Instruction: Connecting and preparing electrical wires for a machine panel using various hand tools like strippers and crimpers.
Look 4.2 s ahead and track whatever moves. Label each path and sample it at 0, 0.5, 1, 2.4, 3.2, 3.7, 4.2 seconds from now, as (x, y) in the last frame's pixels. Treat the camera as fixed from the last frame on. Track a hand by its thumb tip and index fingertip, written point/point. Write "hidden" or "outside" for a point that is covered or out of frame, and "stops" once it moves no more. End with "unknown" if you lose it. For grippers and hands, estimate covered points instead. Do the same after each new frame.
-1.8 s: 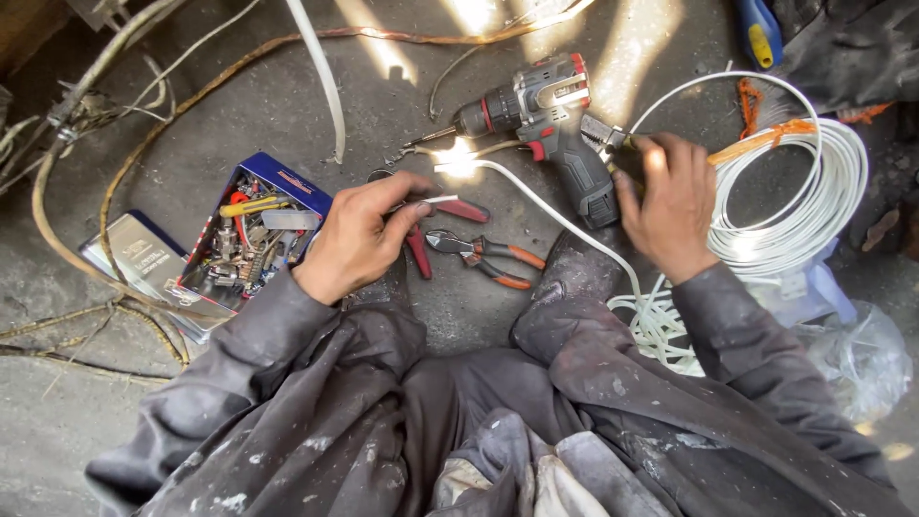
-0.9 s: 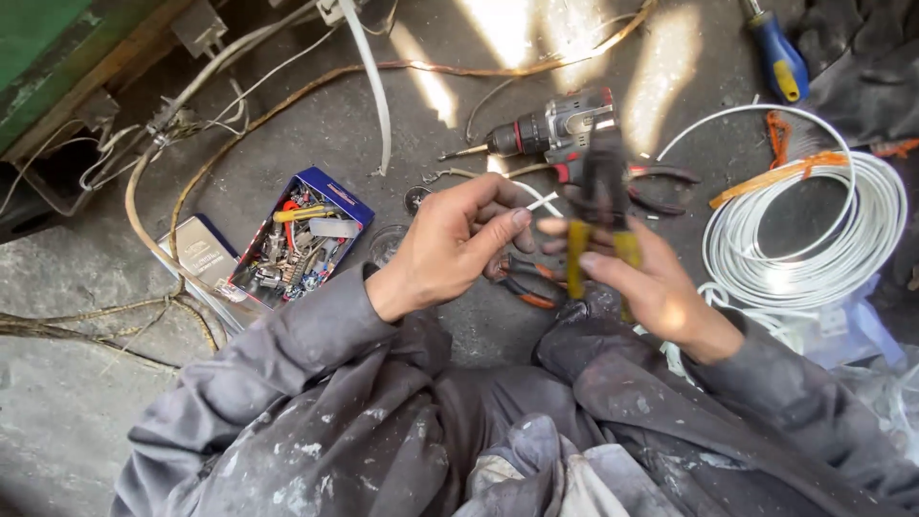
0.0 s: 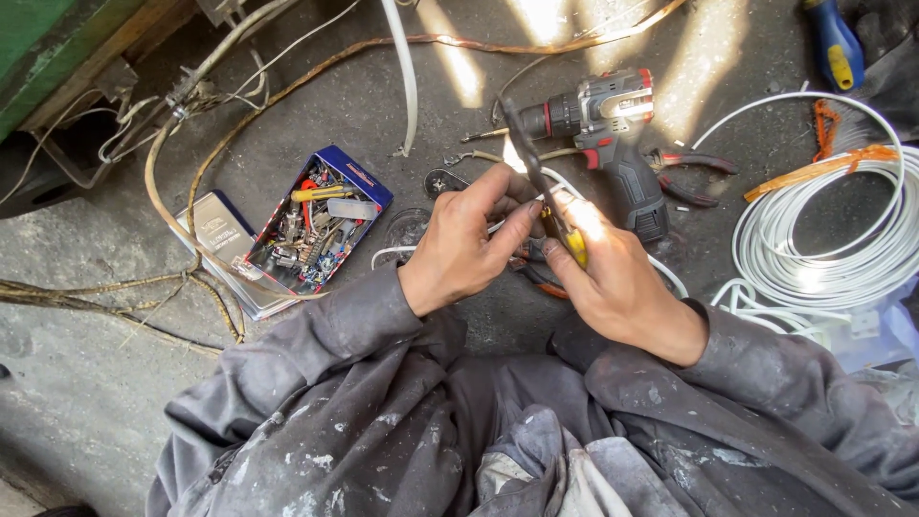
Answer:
yellow-handled wire stripper: (546, 198) (529, 203) (533, 217) (660, 111) (437, 200) (414, 218) (410, 227)
short white wire piece: (500, 224) (544, 208) (552, 221) (358, 251) (408, 234) (396, 241) (381, 274)
left hand: (531, 212)/(525, 196) (524, 226)/(526, 209) (524, 229)/(531, 220) (341, 274)/(356, 271) (404, 259)/(406, 256) (396, 252)/(397, 244) (397, 252)/(395, 246)
right hand: (553, 249)/(553, 188) (564, 252)/(552, 181) (563, 252)/(555, 184) (655, 126)/(681, 84) (469, 264)/(449, 238) (451, 273)/(436, 240) (449, 272)/(435, 231)

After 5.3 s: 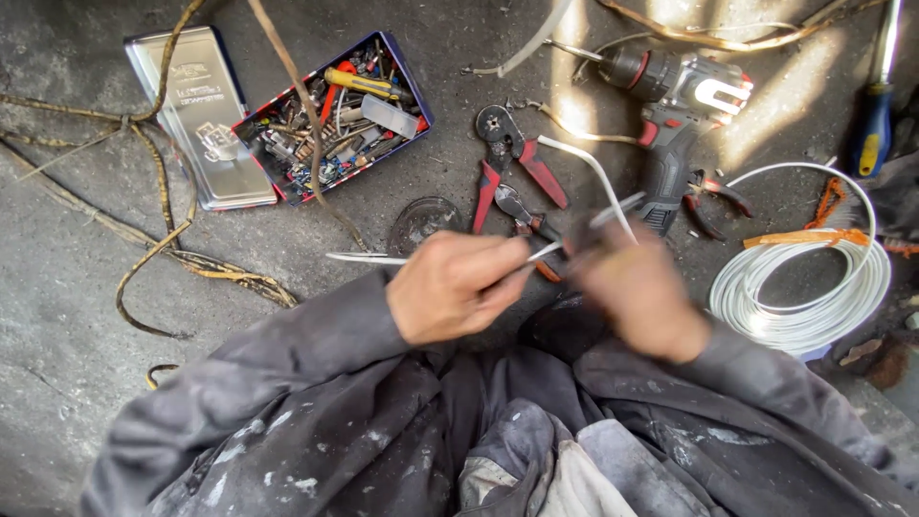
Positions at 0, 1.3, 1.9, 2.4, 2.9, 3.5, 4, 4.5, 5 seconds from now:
yellow-handled wire stripper: (603, 233) (785, 154) stops
short white wire piece: (534, 257) (493, 257) (353, 255) (344, 268) (342, 259) (384, 151) (414, 163) (407, 150) (453, 172)
left hand: (516, 273)/(511, 264) (480, 275)/(483, 255) (473, 284)/(481, 267) (463, 275)/(459, 260) (454, 262)/(453, 242) (383, 158)/(379, 149) (398, 154)/(398, 150) (397, 151)/(400, 139) (461, 176)/(454, 164)
right hand: (611, 261)/(595, 241) (543, 255)/(558, 257) (510, 251)/(516, 270) (498, 245)/(514, 254) (491, 247)/(501, 241) (497, 263)/(502, 256) (500, 242)/(503, 234) (505, 203)/(507, 195) (502, 182)/(495, 174)

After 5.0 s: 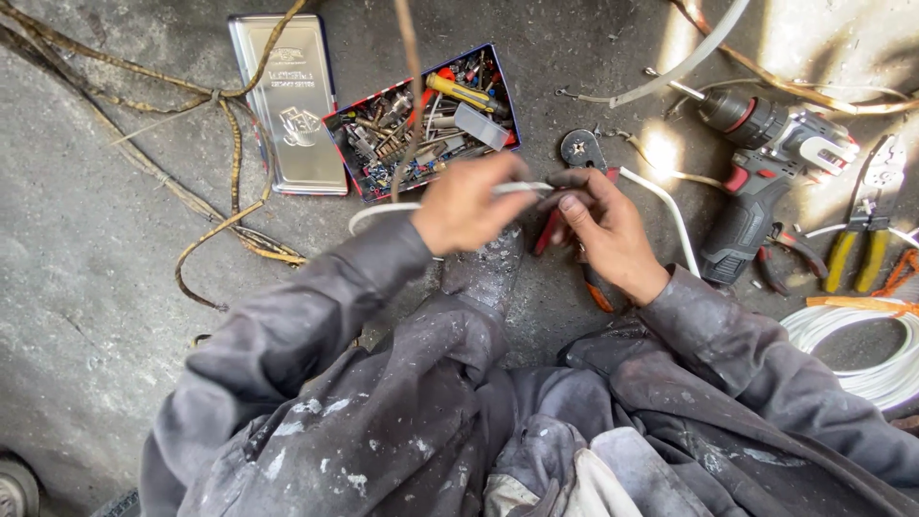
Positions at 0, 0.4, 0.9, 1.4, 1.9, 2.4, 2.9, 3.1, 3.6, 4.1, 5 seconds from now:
short white wire piece: (517, 187) (529, 112) (503, 139) (605, 76) (622, 85) (667, 81) (702, 100) (709, 119) (750, 115) (743, 120) (695, 155)
thick white panel cable: (696, 55) (696, 55) (729, 38) (783, 11) outside (807, 3) outside outside outside outside outside
left hand: (525, 192)/(518, 178) (539, 128)/(547, 128) (506, 126)/(522, 122) (607, 97)/(624, 61) (628, 106)/(636, 65) (669, 111)/(675, 83) (704, 125)/(701, 107) (723, 133)/(725, 114) (750, 148)/(777, 104) (735, 146)/(746, 127) (657, 163)/(684, 138)
right hand: (562, 204)/(555, 194) (608, 146)/(619, 125) (612, 104)/(598, 78) (644, 98)/(646, 88) (636, 120)/(634, 104) (694, 111)/(694, 89) (827, 134)/(850, 136) (830, 144)/(843, 97) (845, 135)/(820, 92) (804, 127)/(800, 102) (742, 157)/(740, 137)

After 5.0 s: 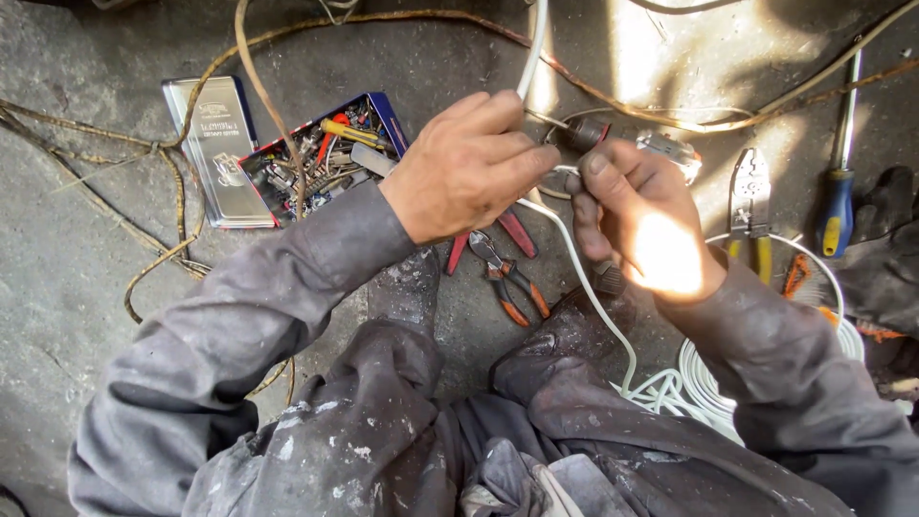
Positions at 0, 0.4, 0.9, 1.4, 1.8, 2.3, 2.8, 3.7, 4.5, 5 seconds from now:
short white wire piece: (560, 169) (556, 167) (548, 169) (574, 95) (551, 75) (540, 88) (559, 108) (578, 121) (570, 128) (555, 141)
thick white panel cable: (533, 57) (523, 62) (525, 65) (530, 56) (534, 49) (539, 39) (556, 32) (558, 40) (550, 38) (549, 45)
small red wire ferrule: (602, 136) hidden hidden hidden hidden hidden (604, 143) (608, 115) (581, 127) hidden
left hand: (533, 179)/(547, 157) (533, 183)/(546, 159) (540, 179)/(541, 158) (517, 117)/(516, 98) (528, 105)/(524, 89) (520, 107)/(525, 86) (543, 128)/(547, 107) (566, 143)/(567, 120) (546, 148)/(550, 129) (542, 151)/(545, 135)
right hand: (594, 168)/(592, 152) (578, 173)/(573, 155) (583, 171)/(572, 146) (580, 96)/(587, 119) (583, 82)/(574, 88) (508, 141)/(528, 115) (608, 148)/(607, 133) (624, 113)/(629, 105) (599, 125)/(610, 116) (573, 141)/(582, 128)

